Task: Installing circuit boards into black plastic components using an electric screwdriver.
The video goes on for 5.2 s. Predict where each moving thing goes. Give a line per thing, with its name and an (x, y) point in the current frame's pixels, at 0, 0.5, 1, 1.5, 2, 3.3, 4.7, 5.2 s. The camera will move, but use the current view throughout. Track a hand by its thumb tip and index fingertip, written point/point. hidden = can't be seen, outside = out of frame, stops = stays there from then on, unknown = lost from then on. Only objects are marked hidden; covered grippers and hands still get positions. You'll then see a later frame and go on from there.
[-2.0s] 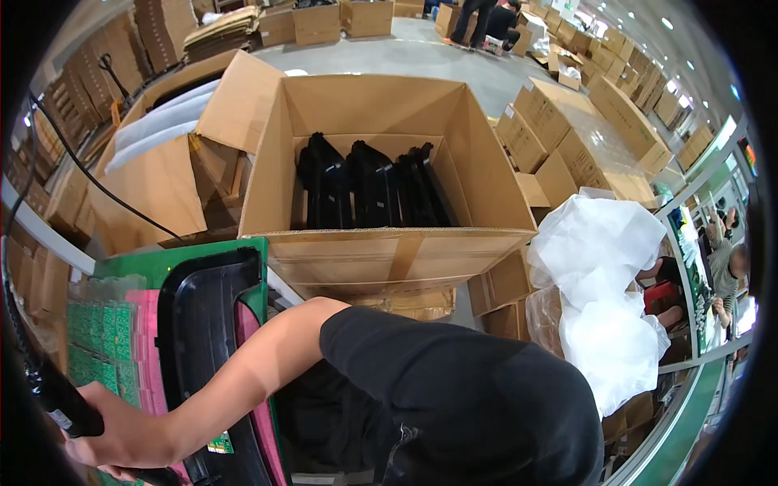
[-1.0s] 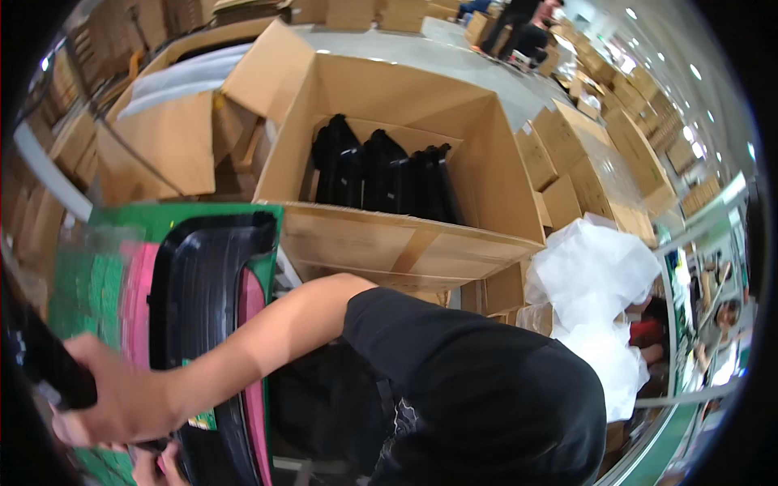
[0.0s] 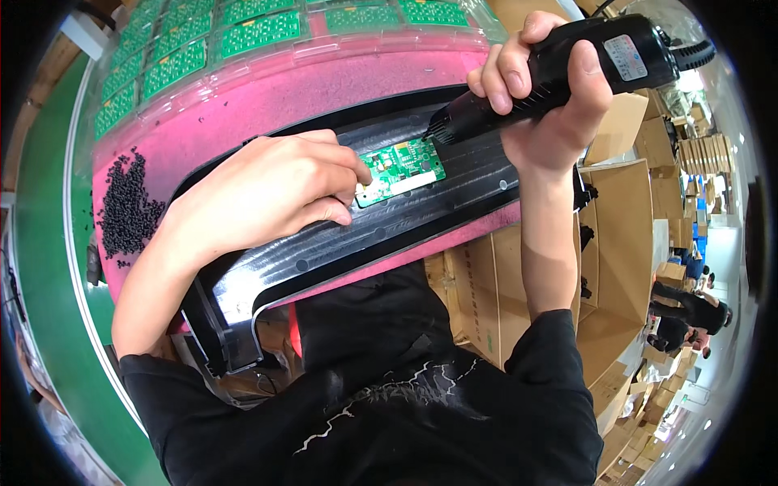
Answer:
black electric screwdriver: (553, 75) (526, 59) (553, 147) (541, 115) (490, 79) (445, 61) (481, 84) (455, 70)
left hand: (343, 222)/(333, 195) (332, 224)/(314, 204) (367, 190)/(361, 172) (358, 160)/(351, 124) (320, 117)/(333, 105) (334, 136)/(336, 120) (339, 133)/(345, 117) (342, 117)/(320, 111)
right hand: (599, 54)/(528, 31) (591, 102)/(541, 60) (727, 217)/(675, 107) (714, 157)/(610, 33) (603, 83)/(454, 21) (426, 17)/(393, 29) (575, 61)/(441, 28) (500, 19)/(413, 20)

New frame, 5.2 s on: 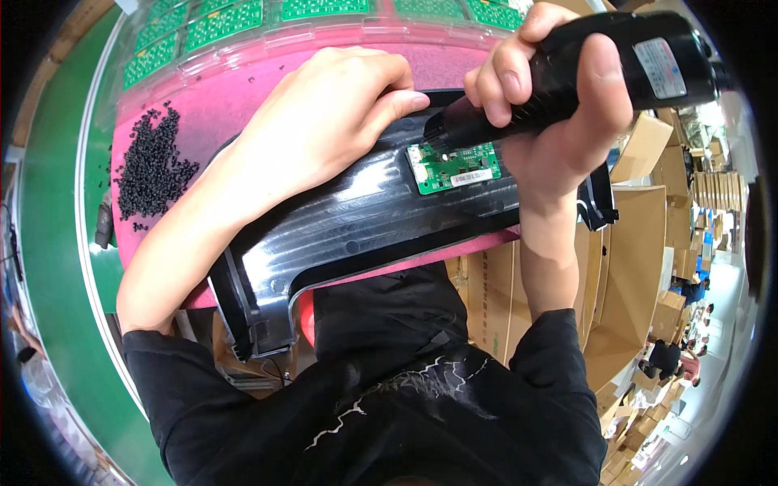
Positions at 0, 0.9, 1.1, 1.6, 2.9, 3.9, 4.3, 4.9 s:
black electric screwdriver: (559, 83) (515, 78) (695, 273) (625, 205) (585, 177) (640, 213) (690, 177) (684, 144)
left hand: (414, 100)/(390, 91) (404, 117)/(393, 98) (407, 146)/(396, 125) (436, 174)/(428, 157) (428, 110)/(405, 109) (428, 187)/(448, 146) (391, 150)/(413, 120) (387, 153)/(409, 125)
right hand: (609, 54)/(524, 26) (429, 19)/(447, 5) (621, 79)/(598, 46) (726, 226)/(718, 168) (487, 134)/(493, 75) (719, 227)/(719, 174) (610, 105)/(609, 99) (576, 97)/(580, 83)

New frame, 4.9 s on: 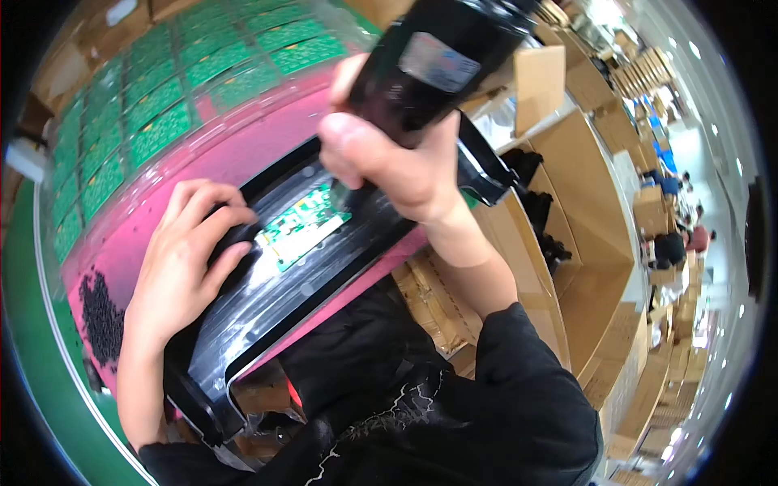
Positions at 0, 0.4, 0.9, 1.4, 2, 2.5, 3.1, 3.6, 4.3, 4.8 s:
black electric screwdriver: (407, 91) (414, 105) (405, 116) (388, 95) (212, 143) (329, 62) (347, 81) stops
black plastic housing with circuit board: (310, 249) (310, 249) (310, 249) (310, 249) (310, 249) (310, 249) (310, 249) (310, 249) (48, 155) (74, 445)
left hand: (238, 253)/(240, 222) (235, 255)/(239, 225) (237, 255)/(240, 223) (238, 261)/(241, 226) (65, 246)/(70, 241) unknown
right hand: (313, 129)/(325, 103) (338, 113)/(346, 95) (372, 102)/(363, 75) (304, 134)/(315, 101) (220, 196)/(218, 140) (309, 19)/(313, 25) (393, 62)/(412, 32) (540, 150)/(557, 140) (403, 203)/(409, 201) (237, 224)/(239, 213)

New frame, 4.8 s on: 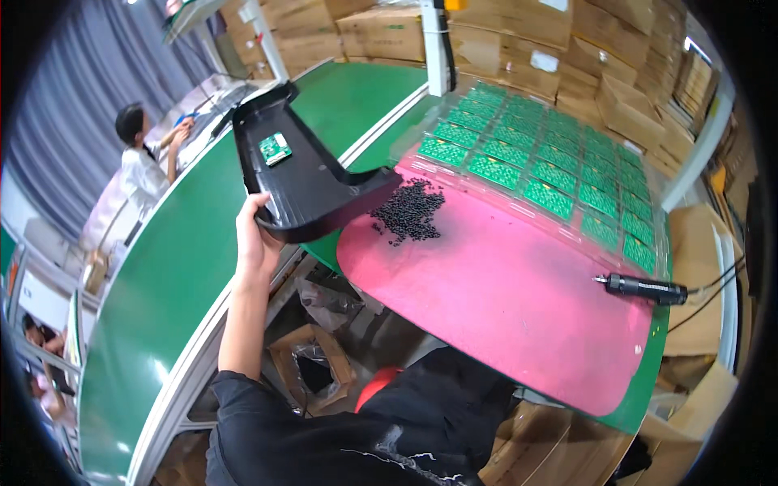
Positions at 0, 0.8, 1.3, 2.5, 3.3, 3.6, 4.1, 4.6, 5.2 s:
black plastic housing with circuit board: (292, 170) (236, 233) stops
black plastic housing: hidden hidden outside outside (577, 376) (566, 320) (559, 319) (559, 334) (559, 334)
green circuit board: (639, 254) (639, 254) (639, 254) (639, 254) (639, 254) (639, 254) (634, 243) (590, 211) (604, 286)
left hand: (261, 193)/(271, 184) (467, 222)/(471, 218) (550, 265)/(546, 267) (538, 281)/(537, 280) (549, 246)/(559, 237) (517, 275)/(527, 257) (506, 267)/(511, 252) (511, 267)/(538, 205) (556, 295)/(582, 254)
right hand: (497, 285)/(503, 282) (554, 318)/(555, 318) outside outside (596, 457)/(603, 464) (609, 325)/(626, 321) (636, 261)/(636, 227) (574, 231)/(602, 180) (621, 312)/(647, 271)

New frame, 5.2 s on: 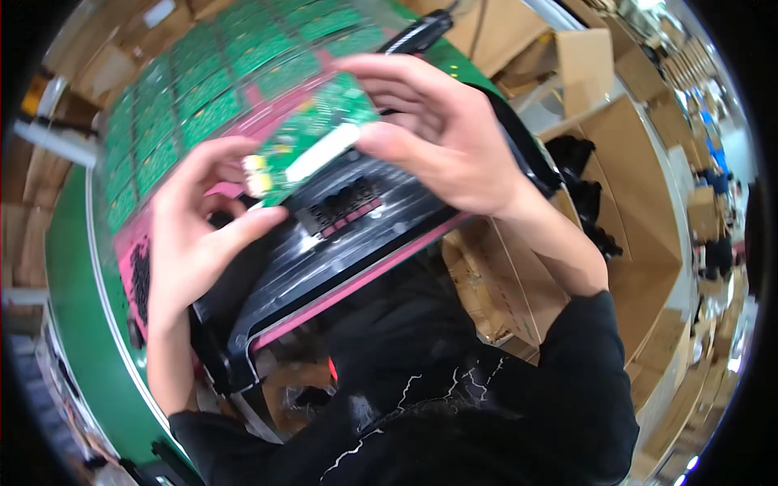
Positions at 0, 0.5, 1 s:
green circuit board: (310, 140) (343, 210) (343, 210)
left hand: (278, 214)/(255, 144) (311, 260)/(293, 212) (315, 255)/(291, 210)
right hand: (358, 139)/(340, 61) (391, 214)/(370, 165) (388, 209)/(372, 164)

